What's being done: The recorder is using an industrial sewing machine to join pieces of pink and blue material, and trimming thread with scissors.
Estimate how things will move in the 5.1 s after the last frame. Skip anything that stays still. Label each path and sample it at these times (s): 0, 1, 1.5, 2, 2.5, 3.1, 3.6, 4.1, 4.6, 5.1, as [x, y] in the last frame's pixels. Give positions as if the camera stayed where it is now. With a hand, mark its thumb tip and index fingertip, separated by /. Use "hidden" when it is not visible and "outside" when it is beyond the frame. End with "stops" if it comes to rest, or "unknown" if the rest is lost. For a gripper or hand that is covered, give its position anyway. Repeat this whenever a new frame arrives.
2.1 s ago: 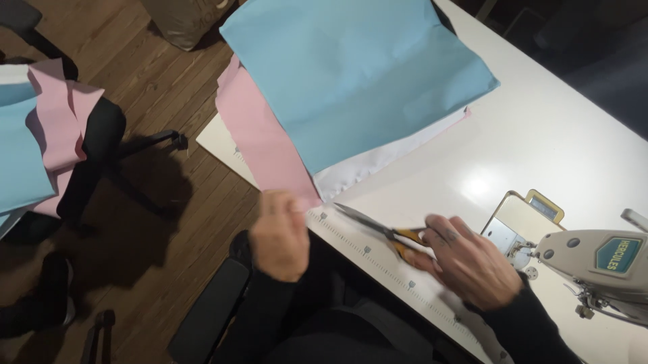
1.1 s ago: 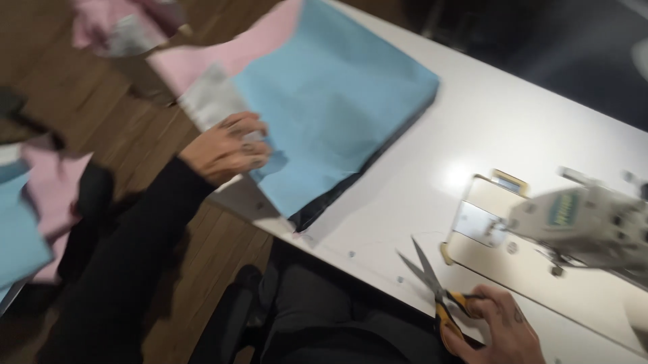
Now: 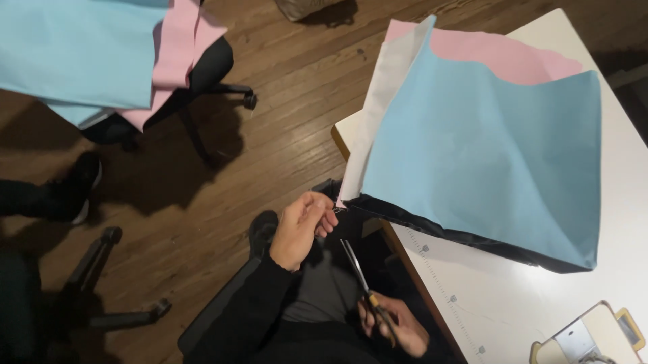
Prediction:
blue, pink and white sewn fabric bag: [481, 147] [481, 147] [481, 147] [481, 147] [481, 147] [481, 147] [481, 147] [481, 147] [470, 139] [529, 125]
yellow and black handled scissors: [368, 293] [354, 255] [354, 258] [351, 252] [351, 251] [344, 241] [339, 244] [344, 273] [397, 326] [397, 348]
left hand: [325, 204]/[334, 208] [334, 225]/[338, 230] [333, 226]/[336, 231] [333, 219]/[331, 227] [331, 218]/[332, 224] [334, 220]/[335, 227] [332, 220]/[334, 227] [235, 166]/[217, 163] [519, 260]/[547, 220] [415, 132]/[420, 145]
right hand: [374, 326]/[365, 317] [362, 288]/[352, 283] [361, 292]/[356, 289] [361, 286]/[347, 281] [360, 285]/[348, 281] [353, 278]/[339, 272] [344, 278]/[330, 277] [351, 303]/[353, 309] [396, 342]/[397, 336] outside

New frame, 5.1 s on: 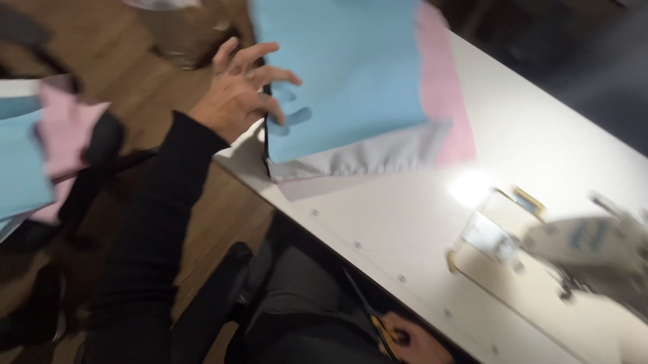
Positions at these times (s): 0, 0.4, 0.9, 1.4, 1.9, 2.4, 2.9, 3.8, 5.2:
blue, pink and white sewn fabric bag: [354, 76] [345, 129] stops
yellow and black handled scissors: [375, 318] [387, 312] [374, 307] [309, 252] [289, 243] [302, 242] [293, 240] [264, 226] [304, 278]
left hand: [271, 122]/[278, 132] [221, 172]/[227, 182] [228, 211]/[246, 220] [235, 211]/[243, 207] [228, 214]/[240, 212] [239, 216]/[247, 214] [233, 217]/[240, 218] [233, 220]/[240, 221] [149, 231]/[145, 230]
right hand: [381, 343]/[389, 341] [398, 333]/[395, 333] [391, 329]/[378, 326] [325, 283]/[319, 270] [305, 270]/[308, 263] [318, 269]/[319, 258] [311, 267]/[310, 257] [282, 250]/[276, 246] [317, 300]/[320, 301]

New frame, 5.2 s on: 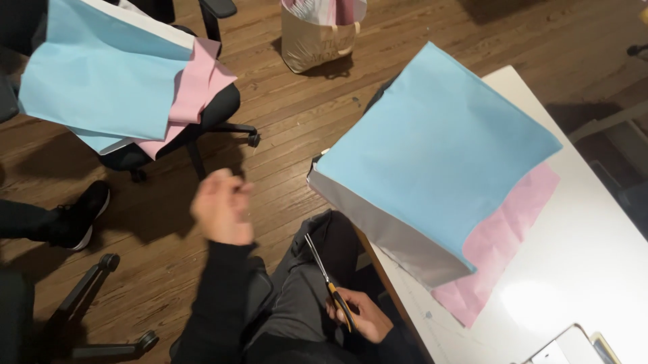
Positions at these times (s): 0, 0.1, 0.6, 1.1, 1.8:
blue, pink and white sewn fabric bag: [440, 172] [440, 172] [434, 144] [420, 131] [441, 117]
yellow and black handled scissors: [329, 283] [331, 279] [334, 279] [344, 277] [341, 324]
left hand: [225, 176]/[222, 173] [197, 173]/[179, 163] [378, 158]/[382, 149] [296, 165]/[302, 145] [425, 174]/[430, 169]
right hand: [335, 310]/[333, 312] [336, 311]/[334, 312] [340, 305]/[345, 307] [345, 308]/[351, 311] [339, 359]/[350, 358]

